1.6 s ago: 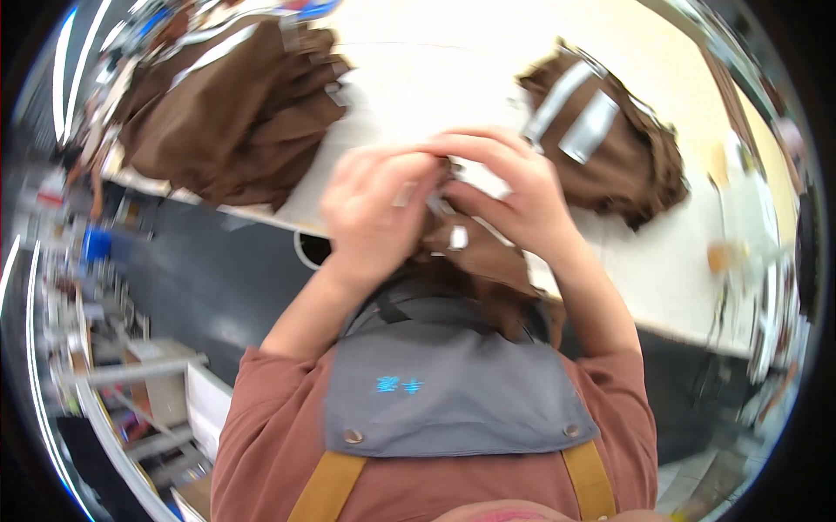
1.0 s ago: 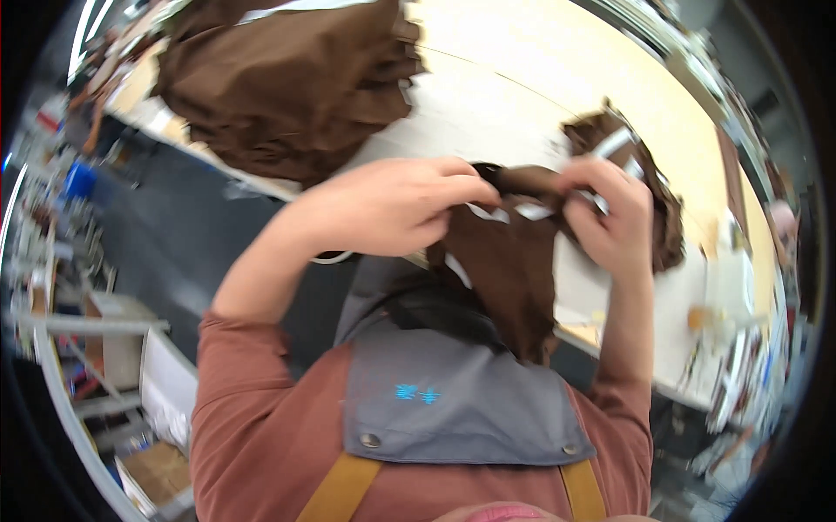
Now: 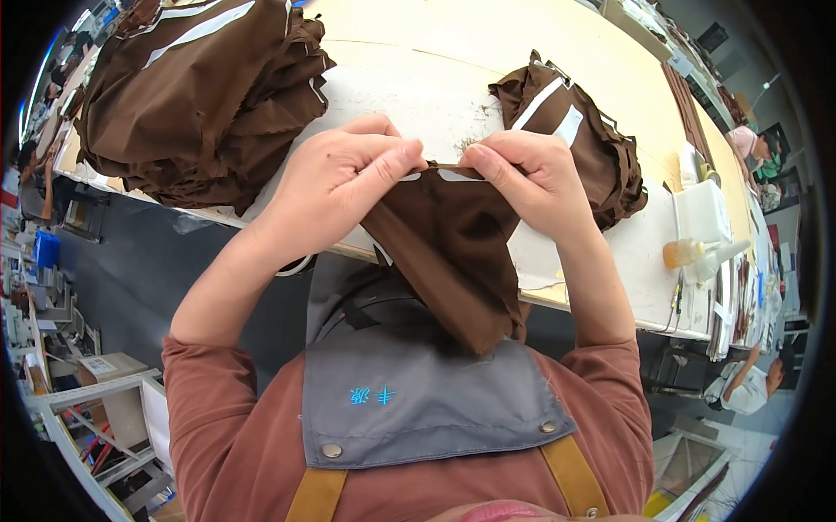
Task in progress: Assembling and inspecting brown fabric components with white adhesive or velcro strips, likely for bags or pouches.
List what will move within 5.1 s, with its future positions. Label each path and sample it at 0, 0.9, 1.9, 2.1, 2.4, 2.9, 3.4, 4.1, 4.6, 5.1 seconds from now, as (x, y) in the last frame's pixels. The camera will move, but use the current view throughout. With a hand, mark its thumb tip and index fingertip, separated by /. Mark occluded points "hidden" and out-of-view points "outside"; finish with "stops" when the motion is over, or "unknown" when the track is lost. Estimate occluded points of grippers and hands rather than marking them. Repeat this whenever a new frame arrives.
brown fabric pouch with white strips: (455, 248) (450, 260) (455, 257) (457, 258) (457, 256) (469, 221) (415, 164) (404, 181) (420, 214) (399, 241)
left hand: (411, 164)/(404, 171) (415, 196)/(411, 196) (413, 197)/(417, 205) (410, 173)/(420, 202) (413, 196)/(418, 208) (462, 181)/(443, 106) (364, 140)/(365, 107) (459, 123)/(455, 118) (404, 167)/(417, 149) (371, 205)/(372, 191)
right hand: (472, 161)/(470, 163) (450, 201)/(447, 203) (458, 201)/(450, 210) (455, 200)/(449, 208) (446, 209)/(448, 211) (447, 118)/(448, 97) (498, 175)/(513, 163) (476, 177)/(482, 171) (462, 174)/(466, 137) (407, 206)/(399, 182)

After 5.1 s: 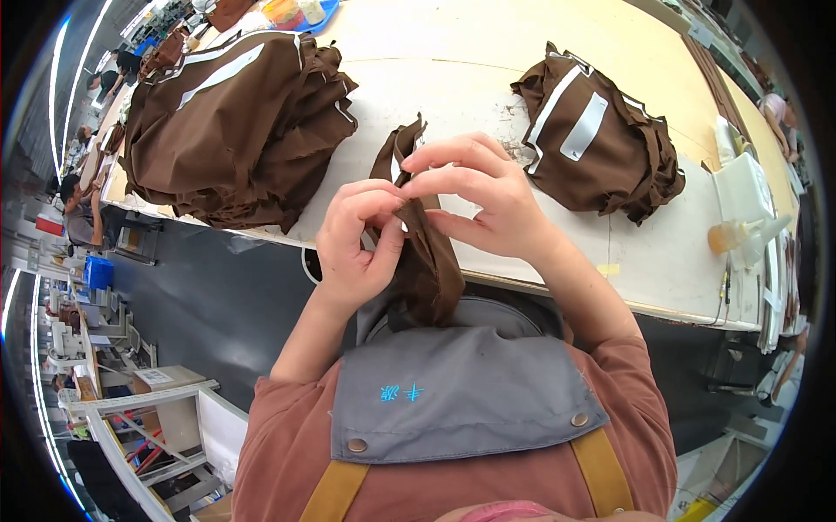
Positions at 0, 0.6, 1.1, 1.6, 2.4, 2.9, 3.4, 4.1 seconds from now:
brown fabric pouch with white strips: (423, 248) (433, 247) (431, 253) (432, 254) (425, 243) (439, 242) (444, 248) (448, 248)
left hand: (396, 216)/(393, 203) (400, 228)/(407, 211) (421, 230)/(429, 213) (436, 213)/(433, 212) (406, 213)/(402, 206) (404, 223)/(404, 209) (412, 226)/(411, 231) (409, 217)/(420, 240)
right hand: (429, 214)/(415, 193) (468, 213)/(460, 205) (460, 208)/(453, 194) (445, 234)/(463, 216) (441, 223)/(434, 194) (442, 213)/(443, 209) (450, 233)/(447, 226) (452, 245)/(451, 244)

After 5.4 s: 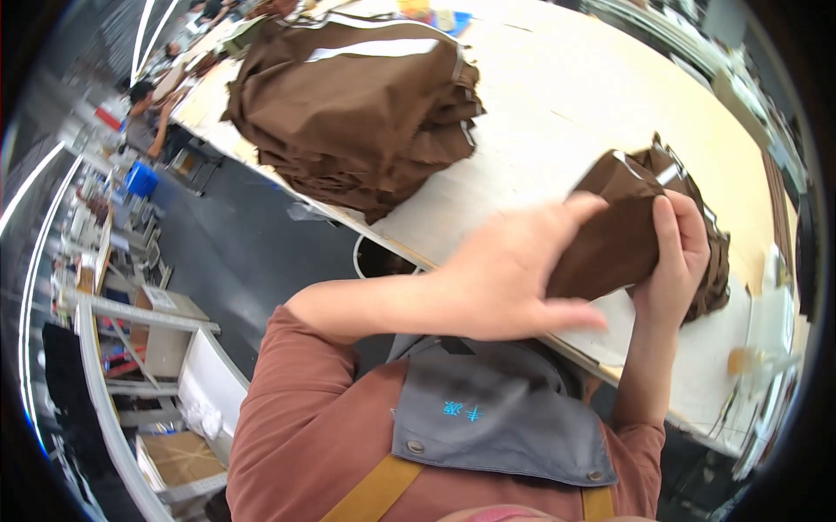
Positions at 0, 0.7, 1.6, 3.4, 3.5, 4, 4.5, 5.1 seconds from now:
brown fabric pouch with white strips: (611, 228) (328, 48) (300, 52) stops
brown fabric pouch with white strips: (699, 228) (699, 228) (686, 234) (420, 335) (426, 323) (590, 328) (604, 329) (617, 319)
left hand: (586, 293)/(592, 202) (243, 13)/(234, 9) (256, 150)/(262, 125) (550, 239)/(559, 221) (555, 231)/(572, 214) (565, 223)/(572, 216) (550, 238)/(556, 225) (567, 245)/(555, 250)
right hand: (652, 203)/(648, 193) (651, 282)/(655, 271) (709, 225)/(729, 213) (575, 245)/(565, 199) (594, 240)/(594, 211) (614, 261)/(611, 236) (598, 246)/(600, 246) (586, 270)/(587, 269)

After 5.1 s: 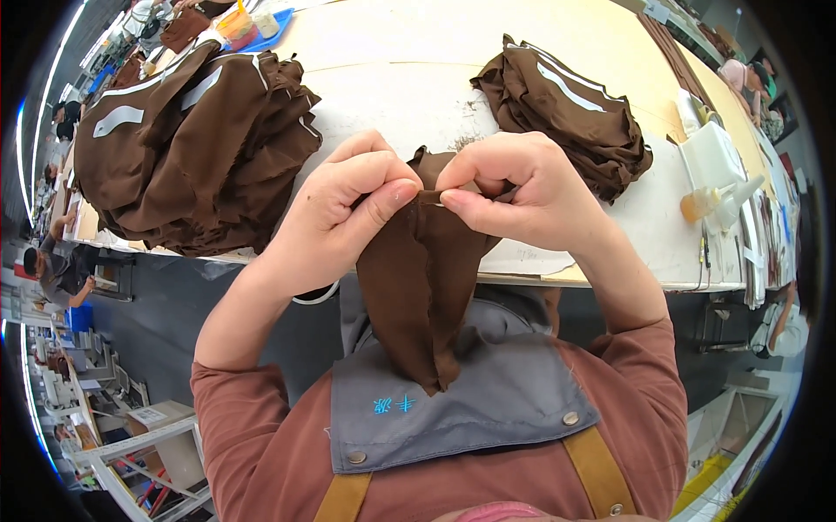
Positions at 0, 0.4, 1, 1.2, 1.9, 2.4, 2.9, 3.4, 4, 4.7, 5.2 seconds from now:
brown fabric pouch with white strips: (421, 268) (422, 287) (419, 265) (414, 220) (458, 219) (450, 259) (442, 263) (437, 265) stops
left hand: (416, 188)/(410, 198) (394, 205)/(378, 209) (404, 195)/(409, 186) (435, 171)/(432, 157) (454, 221)/(453, 193) (390, 252)/(426, 226) (379, 236)/(401, 223) (403, 241)/(405, 236) (404, 251)/(409, 238) (413, 261)/(420, 253) (404, 252)/(418, 258)
right hand: (452, 203)/(455, 202) (427, 214)/(423, 204) (339, 344)/(342, 332) (305, 359)/(321, 347) (500, 131)/(455, 80) (438, 245)/(421, 202) (435, 245)/(449, 218) (445, 236)/(454, 223) (451, 245)/(446, 238) (448, 253)/(446, 242) (455, 256)/(454, 257)

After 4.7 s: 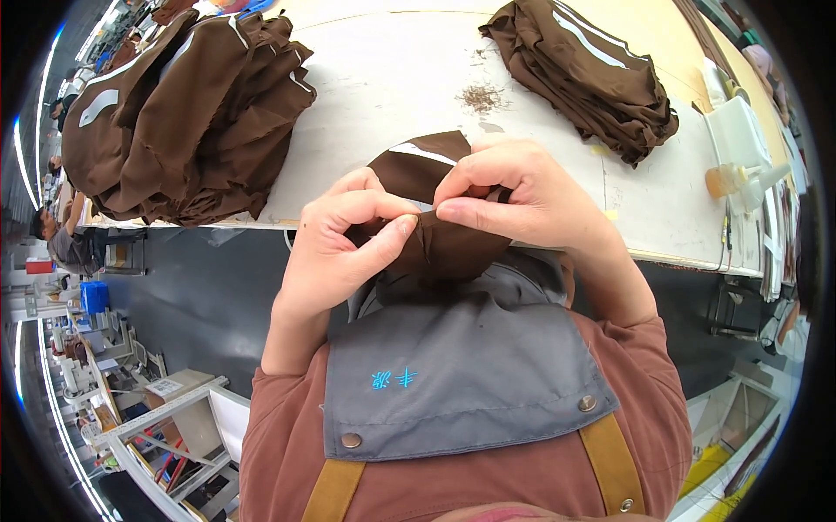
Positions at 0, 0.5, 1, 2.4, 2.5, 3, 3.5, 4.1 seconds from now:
brown fabric pouch with white strips: (438, 228) (435, 226) (429, 214) (161, 93) (153, 89) (154, 75) stops
brown fabric pouch with white strips: (585, 60) (585, 60) (585, 60) (585, 60) (585, 60) (594, 64) (481, 156) (464, 165)
left hand: (409, 225)/(417, 216) (398, 216)/(415, 221) (446, 213)/(448, 213) (121, 135)/(122, 118) (102, 147)/(102, 128) (246, 199)/(251, 176) (506, 113)/(524, 100) (525, 109)/(519, 104)
right hand: (447, 216)/(445, 203) (456, 220)/(456, 220) (473, 205)/(480, 204) (517, 140)/(515, 128) (529, 133)/(528, 122) (563, 48)/(569, 45) (466, 238)/(459, 222) (557, 182)/(564, 164)

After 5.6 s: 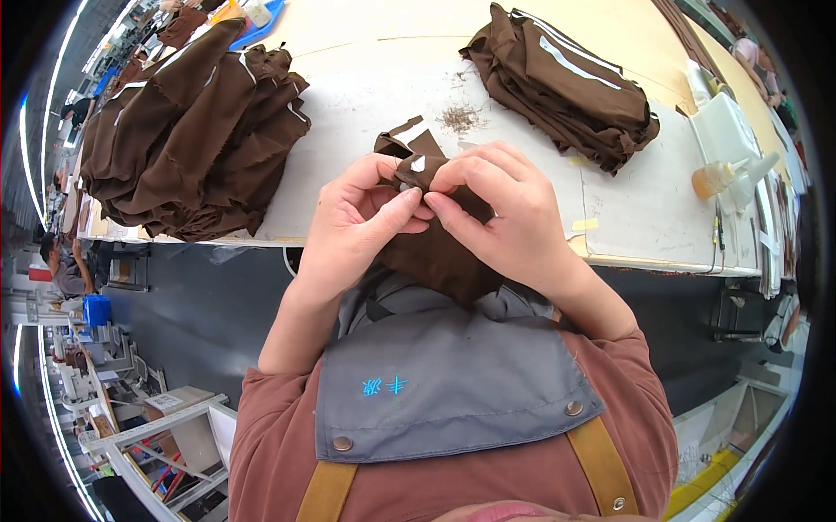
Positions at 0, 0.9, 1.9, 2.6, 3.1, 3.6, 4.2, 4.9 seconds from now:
left hand: (415, 191)/(419, 177) (416, 196)/(428, 180) (426, 188)/(428, 178) (425, 195)/(430, 178) (427, 200)/(434, 182) (437, 203)/(432, 190) (435, 198)/(433, 185) (432, 193)/(433, 184)
right hand: (435, 201)/(451, 190) (453, 194)/(454, 184) (451, 204)/(454, 189) (463, 220)/(453, 202) (460, 211)/(462, 197) (459, 202)/(463, 188) (454, 191)/(459, 174) (457, 194)/(448, 174)

